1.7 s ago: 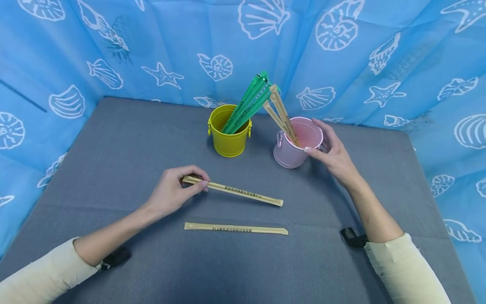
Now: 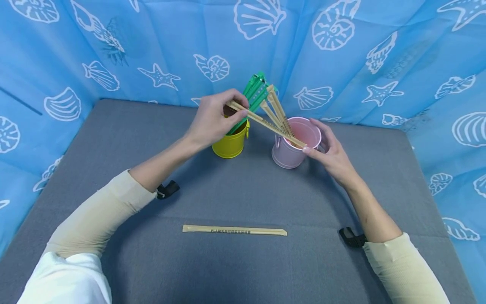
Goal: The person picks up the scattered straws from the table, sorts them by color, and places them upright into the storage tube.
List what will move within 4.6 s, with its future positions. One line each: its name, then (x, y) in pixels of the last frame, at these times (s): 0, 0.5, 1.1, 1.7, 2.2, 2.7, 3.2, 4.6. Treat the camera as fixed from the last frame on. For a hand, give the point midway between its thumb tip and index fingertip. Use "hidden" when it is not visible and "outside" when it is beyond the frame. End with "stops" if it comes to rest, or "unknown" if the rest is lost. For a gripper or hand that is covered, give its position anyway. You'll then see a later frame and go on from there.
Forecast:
tan paper-wrapped straw: (235, 230) (235, 230) (235, 230) (235, 230) (235, 230) (235, 230) (237, 230) (240, 166)
left hand: (252, 110) (270, 114) (270, 121) (248, 164) (231, 191) (221, 226) (218, 229) (216, 165)

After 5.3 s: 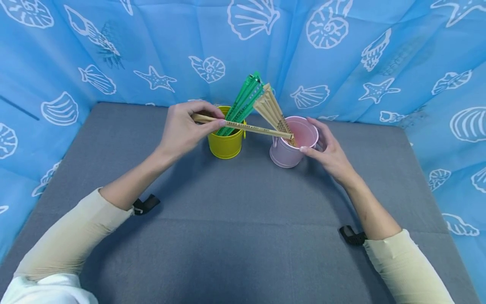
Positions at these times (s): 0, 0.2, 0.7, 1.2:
tan paper-wrapped straw: (243, 127) (253, 127) (266, 127) (276, 129)
left hand: (229, 120) (236, 116) (256, 116) (271, 118)

